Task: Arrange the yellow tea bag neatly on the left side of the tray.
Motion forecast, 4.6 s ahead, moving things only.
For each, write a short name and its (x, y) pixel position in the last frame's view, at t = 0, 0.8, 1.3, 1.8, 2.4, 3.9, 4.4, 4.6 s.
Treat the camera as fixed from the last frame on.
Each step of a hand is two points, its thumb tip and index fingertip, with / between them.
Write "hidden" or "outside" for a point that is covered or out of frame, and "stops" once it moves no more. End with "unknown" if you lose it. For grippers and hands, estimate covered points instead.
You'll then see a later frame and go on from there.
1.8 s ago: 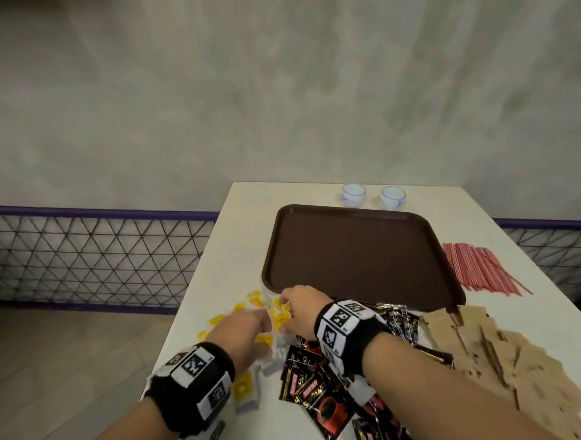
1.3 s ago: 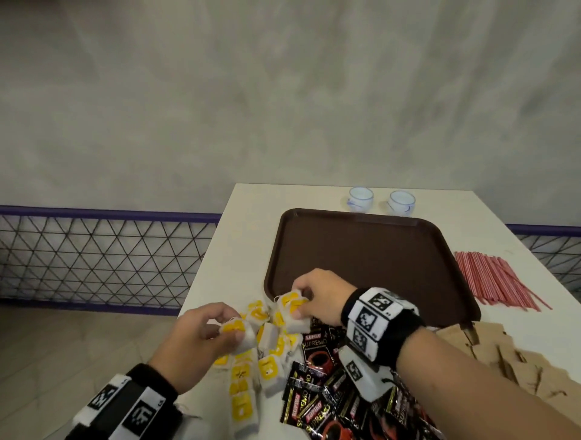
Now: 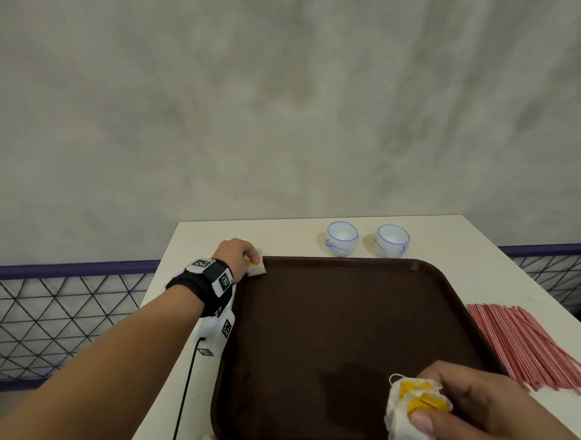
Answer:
yellow-tagged tea bag: (407, 390) (331, 305) (319, 306) (263, 275) hidden hidden hidden hidden
yellow-tagged tea bag: (418, 413) (337, 329) (337, 331) (376, 332) (350, 324) (254, 278) stops
left hand: (239, 259)/(255, 265) (331, 329)/(336, 304) (317, 305)/(311, 300) (259, 272)/(254, 268) (300, 273)/(293, 262) (229, 294)/(220, 275) outside outside
right hand: (408, 423)/(396, 400) (339, 334)/(334, 315) (348, 336)/(347, 323) (379, 331)/(377, 322) (355, 322)/(354, 312) (425, 393)/(421, 375) outside outside

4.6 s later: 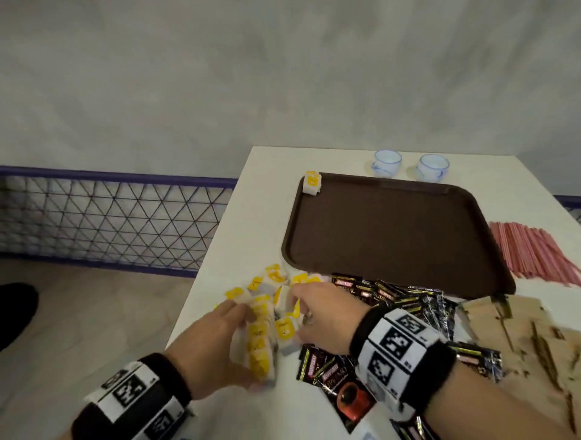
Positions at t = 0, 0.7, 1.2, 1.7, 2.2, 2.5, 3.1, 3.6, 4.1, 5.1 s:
yellow-tagged tea bag: hidden hidden (297, 233) (320, 185) (341, 169) (328, 177) (310, 184) (314, 161) stops
yellow-tagged tea bag: hidden hidden hidden (313, 201) (293, 193) (276, 192) (272, 200) (301, 188) (322, 190) (309, 177)
yellow-tagged tea bag: (261, 365) (260, 334) (294, 260) (302, 207) (281, 199) (265, 197) (261, 206) (289, 192) (282, 201) (302, 200)
left hand: (266, 392)/(262, 322) (261, 354)/(255, 335) (302, 268)/(294, 254) (307, 214)/(297, 198) (292, 203)/(278, 196) (273, 208)/(263, 201) (273, 218)/(261, 212) (300, 192)/(288, 191) (285, 204)/(280, 195) (303, 205)/(295, 193)
right hand: (291, 332)/(284, 303) (306, 336)/(306, 314) (307, 255)/(296, 252) (319, 203)/(320, 205) (345, 177)/(344, 174) (331, 186)/(332, 183) (316, 191)/(317, 187) (303, 188)/(298, 186) (326, 195)/(325, 189) (303, 203)/(304, 194)

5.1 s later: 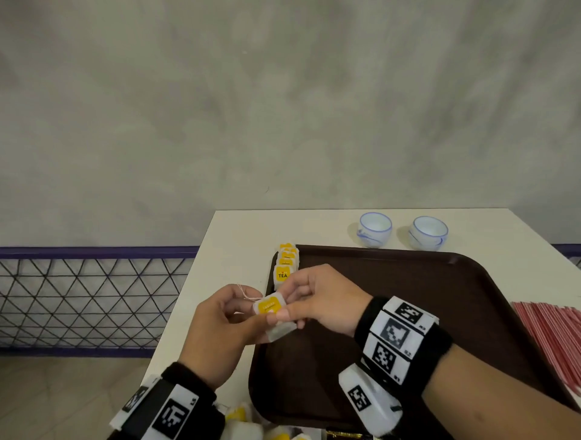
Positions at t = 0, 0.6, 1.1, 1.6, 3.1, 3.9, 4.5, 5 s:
yellow-tagged tea bag: (273, 314) (281, 284) (282, 293) (282, 293) (282, 293) (282, 293) (282, 293) hidden
yellow-tagged tea bag: hidden hidden hidden hidden outside outside (300, 308) (282, 295)
yellow-tagged tea bag: hidden hidden hidden hidden outside outside outside (226, 403)
yellow-tagged tea bag: hidden hidden outside outside outside outside outside (206, 412)
left hand: (276, 322)/(263, 301) (215, 323)/(211, 312) outside/(200, 433) outside outside outside outside outside/(222, 403)
right hand: (276, 316)/(276, 304) (282, 285)/(289, 275) (313, 288)/(319, 283) outside outside outside (305, 311)/(302, 315) (286, 295)/(290, 289)

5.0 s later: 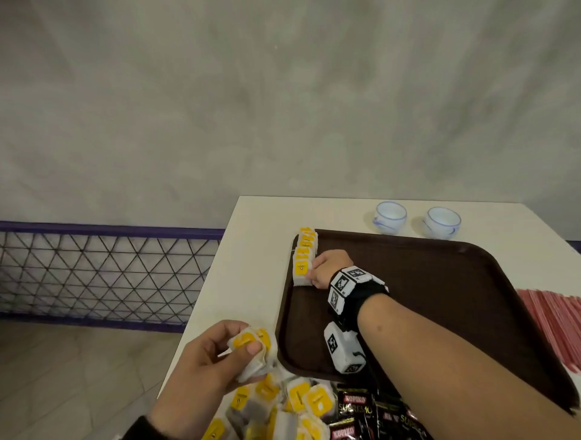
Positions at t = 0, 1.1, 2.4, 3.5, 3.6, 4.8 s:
yellow-tagged tea bag: (265, 343) (311, 281) (299, 267) hidden hidden hidden
yellow-tagged tea bag: (247, 351) (255, 310) (303, 289) (303, 300) stops
left hand: (267, 372)/(259, 348) (263, 307)/(261, 302) (272, 318)/(259, 307) outside/(247, 437) outside/(256, 436) outside
right hand: (305, 272)/(310, 267) (317, 285)/(315, 273) (301, 284)/(303, 279) (328, 313)/(338, 291) (334, 359)/(342, 336) outside

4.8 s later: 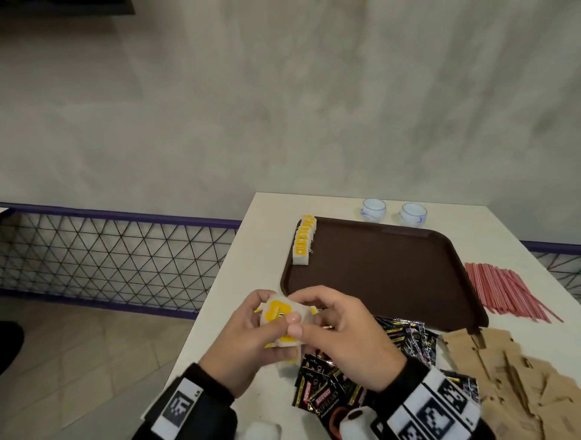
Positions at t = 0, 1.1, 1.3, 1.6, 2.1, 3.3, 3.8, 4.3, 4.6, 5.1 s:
yellow-tagged tea bag: (283, 318) (356, 265) (338, 246) (301, 253) (300, 257) (300, 253) hidden hidden hidden hidden
yellow-tagged tea bag: hidden (313, 312) (293, 298) (271, 282) (272, 268) (316, 256) (300, 261) (298, 249) stops
yellow-tagged tea bag: hidden (289, 310) (271, 300) (252, 289) (255, 275) (277, 274) (265, 277) (280, 272) (304, 275) (309, 261)
yellow-tagged tea bag: (271, 318) (282, 312) (263, 302) (246, 291) (249, 277) (259, 278) (249, 278) (259, 271) (281, 275) (265, 282)
left hand: (298, 320)/(289, 307) (316, 326)/(310, 302) (297, 326)/(291, 299) (271, 313)/(272, 293) (273, 290)/(272, 275) (270, 269)/(274, 263) (259, 272)/(263, 267) (275, 267)/(277, 261) (298, 266)/(299, 266) (272, 271)/(275, 264)
right hand: (289, 327)/(285, 302) (359, 273)/(360, 269) (340, 254)/(343, 252) (303, 256)/(307, 255) (302, 256)/(314, 259) (315, 253)/(320, 251) (303, 256)/(308, 257) (284, 242)/(288, 243) (299, 275)/(302, 266) (307, 257)/(312, 252)

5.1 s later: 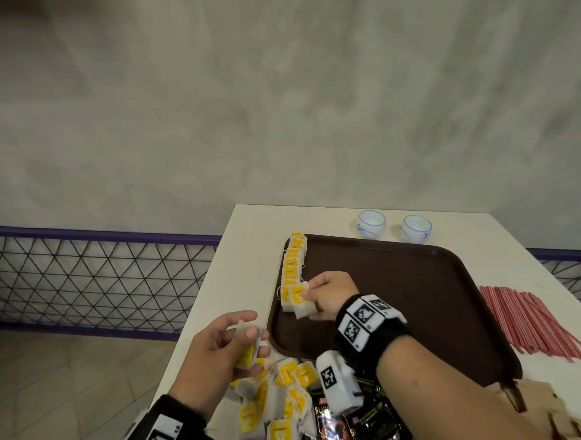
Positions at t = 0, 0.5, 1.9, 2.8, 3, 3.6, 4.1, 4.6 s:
yellow-tagged tea bag: (302, 299) (289, 301) (284, 298) hidden hidden hidden hidden hidden
yellow-tagged tea bag: (246, 345) (238, 343) (293, 305) (286, 305) stops
yellow-tagged tea bag: hidden hidden hidden hidden hidden (315, 416) outside (332, 333)
yellow-tagged tea bag: hidden hidden hidden hidden hidden (314, 421) outside outside
bunch of yellow-tagged tea bags: hidden hidden hidden (271, 393) (275, 404) outside outside outside
left hand: (256, 330)/(260, 318) (249, 335)/(241, 331) (226, 329)/(223, 316) (297, 407)/(280, 369) (287, 409)/(284, 381) (306, 428)/(297, 425) outside outside/(274, 437)
right hand: (300, 294)/(306, 289) (288, 286)/(300, 295) (297, 309)/(301, 303) (307, 269)/(315, 274) (346, 320)/(348, 322) outside outside (336, 334)/(337, 338)

